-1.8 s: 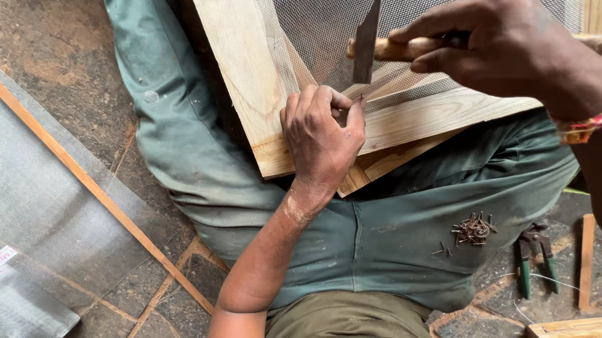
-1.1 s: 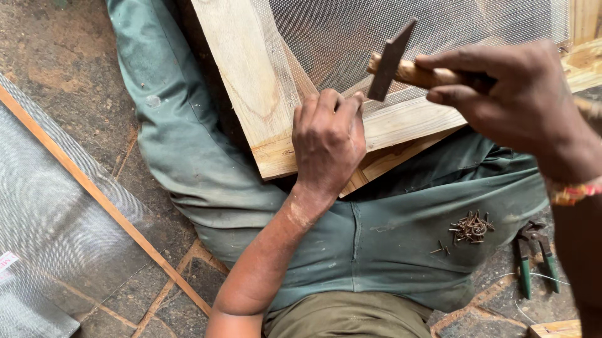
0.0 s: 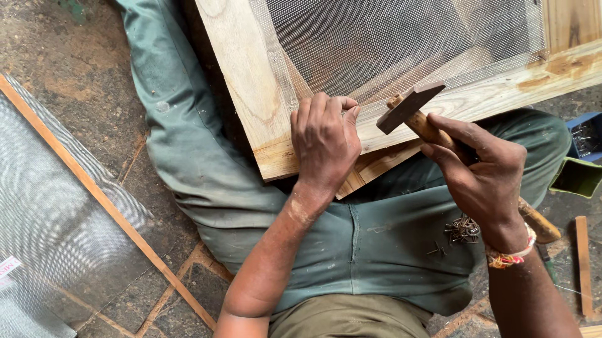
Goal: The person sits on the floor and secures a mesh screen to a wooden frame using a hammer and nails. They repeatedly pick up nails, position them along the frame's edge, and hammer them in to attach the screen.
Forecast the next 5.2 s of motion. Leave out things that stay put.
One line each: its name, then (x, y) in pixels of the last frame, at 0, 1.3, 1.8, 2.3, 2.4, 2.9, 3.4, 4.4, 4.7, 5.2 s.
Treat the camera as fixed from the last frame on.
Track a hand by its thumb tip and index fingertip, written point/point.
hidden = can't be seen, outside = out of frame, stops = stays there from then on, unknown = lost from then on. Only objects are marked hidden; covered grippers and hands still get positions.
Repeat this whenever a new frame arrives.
wooden-handled hammer: (456, 153) (457, 157) (459, 159) (459, 149) (460, 146) (462, 142) (462, 145) (443, 139) (455, 134) (455, 144)
wooden frame with mesh screen: (390, 39) (390, 39) (390, 39) (390, 39) (390, 39) (390, 39) (390, 39) (361, 28) stops
small metal nail: (358, 107) (359, 104) (362, 104) (364, 106) (365, 104) hidden hidden (344, 110) stops
left hand: (359, 107)/(351, 108) (356, 104)/(353, 107) (359, 104)/(353, 108) (362, 106)/(355, 106) (362, 103)/(356, 104) (358, 101)/(353, 103) (357, 105)/(353, 101) (269, 88)/(220, 69) stops
right hand: (424, 145)/(436, 114) (426, 149)/(436, 119) (427, 150)/(438, 119) (426, 134)/(437, 106) (425, 122)/(430, 99) (417, 113)/(405, 99) (418, 119)/(407, 104) (415, 131)/(404, 111) (415, 114)/(414, 97) (411, 125)/(398, 113)

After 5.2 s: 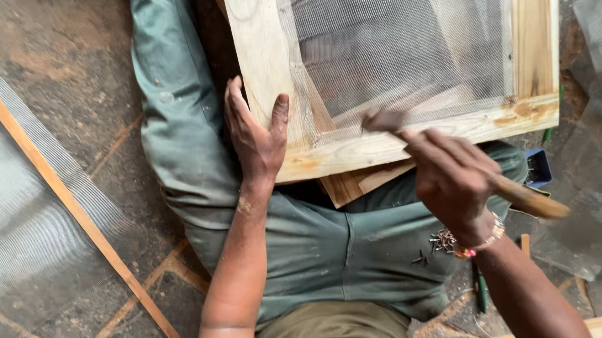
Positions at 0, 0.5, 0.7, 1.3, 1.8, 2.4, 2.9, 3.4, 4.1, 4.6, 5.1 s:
wooden-handled hammer: (451, 160) (443, 168) (434, 174) (364, 273) (370, 284) (372, 287) stops
wooden frame with mesh screen: (395, 54) (393, 54) (395, 52) (392, 36) (413, 45) (425, 52) (421, 68) stops
left hand: (285, 99)/(237, 76) (281, 96)/(239, 77) (277, 95)/(236, 82) (260, 117)/(229, 81) (301, 133)/(295, 128) (306, 130)/(306, 125) (293, 128)/(287, 123) (291, 123)/(287, 124) (295, 124)/(286, 121) (281, 116)/(277, 110) (307, 129)/(296, 130)
right hand: (419, 142)/(412, 130) (408, 146)/(405, 133) (407, 153)/(394, 139) (340, 281)/(339, 253) (340, 295)/(342, 268) (365, 306)/(367, 275) (502, 234)/(522, 226) (465, 258)/(497, 257) (466, 259)/(495, 256) (465, 259)/(496, 253) (487, 253)/(508, 247)

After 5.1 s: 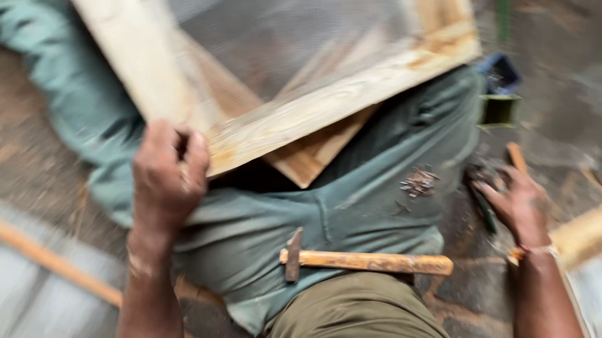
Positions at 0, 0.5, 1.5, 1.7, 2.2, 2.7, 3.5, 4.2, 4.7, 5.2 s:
wooden-handled hammer: (357, 262) (357, 262) (357, 262) (357, 262) (357, 262) (357, 262) (357, 268) (312, 191) (282, 168) (278, 169)
small metal nail: hidden hidden hidden (431, 181) (410, 178) (336, 157) (215, 123) (207, 125) stops
left hand: (203, 137)/(195, 141) (433, 154)/(442, 124) (332, 170)/(330, 159) (332, 170)/(330, 159) (357, 196)/(357, 181) (274, 180)/(273, 172) (212, 126)/(209, 122) (204, 128)/(195, 126) (204, 127)/(197, 126) (200, 125)/(191, 134)
right hand: (478, 184)/(499, 172) (470, 184)/(477, 171) (443, 187)/(443, 180) (438, 186)/(441, 179) (417, 186)/(419, 179) (342, 238)/(344, 220) (327, 280)/(333, 257) (311, 212)/(305, 168) (274, 179)/(273, 130) (267, 170)/(262, 131)

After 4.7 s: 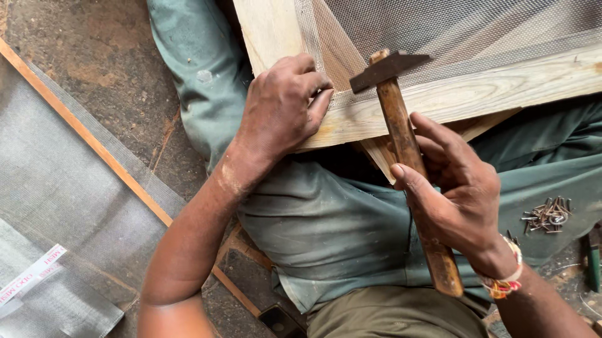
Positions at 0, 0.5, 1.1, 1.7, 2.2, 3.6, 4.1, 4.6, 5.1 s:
wooden-handled hammer: (410, 160) (402, 159) (408, 158) (397, 146) (406, 147) (399, 159) (387, 154) (374, 161) (404, 214)
wooden frame with mesh screen: (440, 23) (440, 23) (440, 23) (440, 23) (440, 23) (418, 25) (423, 27) (417, 26) (435, 23)
left hand: (331, 89)/(323, 86) (326, 86)/(315, 95) (330, 96)/(320, 89) (324, 100)/(320, 90) (289, 80)/(284, 64) (283, 61)/(246, 36) (284, 61)/(247, 36) (284, 64)/(247, 37) (280, 52)/(235, 28)
right hand: (401, 171)/(420, 115) (393, 158)/(400, 111) (398, 164)/(407, 116) (390, 165)/(392, 126) (399, 159)/(411, 118) (396, 160)/(404, 122) (383, 156)/(377, 136) (373, 165)/(362, 142) (397, 218)/(393, 177)

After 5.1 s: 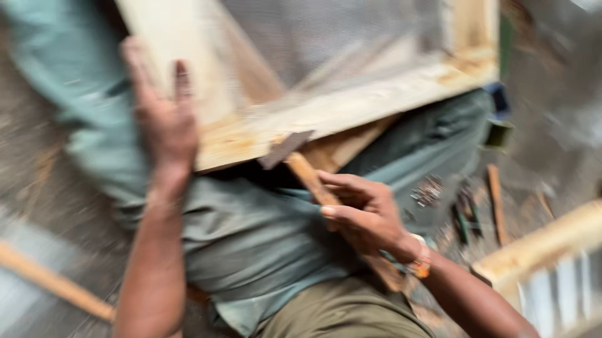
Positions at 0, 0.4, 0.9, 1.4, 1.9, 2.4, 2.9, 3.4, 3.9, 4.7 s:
wooden-handled hammer: (331, 207) (321, 187) (321, 187) (321, 187) (321, 187) (321, 187) (321, 187) (321, 187) (338, 198) (372, 202)
wooden frame with mesh screen: (325, 38) (300, 28) (301, 21) (301, 22) (299, 25) (295, 27) (361, 1) stops
small metal nail: hidden hidden hidden hidden (434, 190) (414, 201) (412, 210) (386, 202) (338, 64) (337, 68)
left hand: (183, 64)/(124, 40) (169, 62)/(121, 16) (163, 53)/(148, 27) (163, 57)/(148, 31) (162, 61)/(135, 21) (160, 56)/(130, 22) (334, 184)/(340, 169) (381, 205)/(380, 196) (338, 62)/(332, 61) (336, 69)/(331, 65)
right hand: (325, 211)/(315, 175) (402, 198)/(407, 186) (446, 179)/(450, 172) (432, 171)/(439, 167) (438, 192)/(437, 192) (417, 209)/(419, 191) (422, 212)/(428, 194) (396, 205)/(408, 192) (337, 223)/(346, 183) (379, 218)/(376, 179)

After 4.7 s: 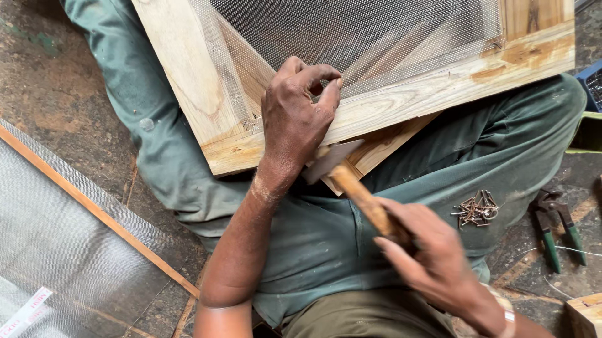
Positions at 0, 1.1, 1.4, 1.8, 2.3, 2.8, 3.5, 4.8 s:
wooden-handled hammer: (381, 221) (438, 37) (432, 14) (430, 27) (441, 27) (457, 72) (436, 111) (436, 103)
small metal nail: (340, 80) (337, 72) (337, 69) (335, 72) (332, 70) (336, 79) (333, 86) (332, 87)
left hand: (339, 82)/(335, 77) (335, 79)/(324, 89) (334, 78)/(321, 92) (332, 78)/(320, 81) (329, 80)/(325, 72) (336, 84)/(331, 85) (334, 84)/(329, 82) (309, 86)/(308, 77)
right hand: (381, 241)/(381, 199) (451, 65)/(438, 17) (448, 44)/(427, 7) (453, 46)/(426, 13) (465, 49)/(444, 16) (467, 98)/(465, 56) (444, 119)/(428, 97) (439, 129)/(439, 106)

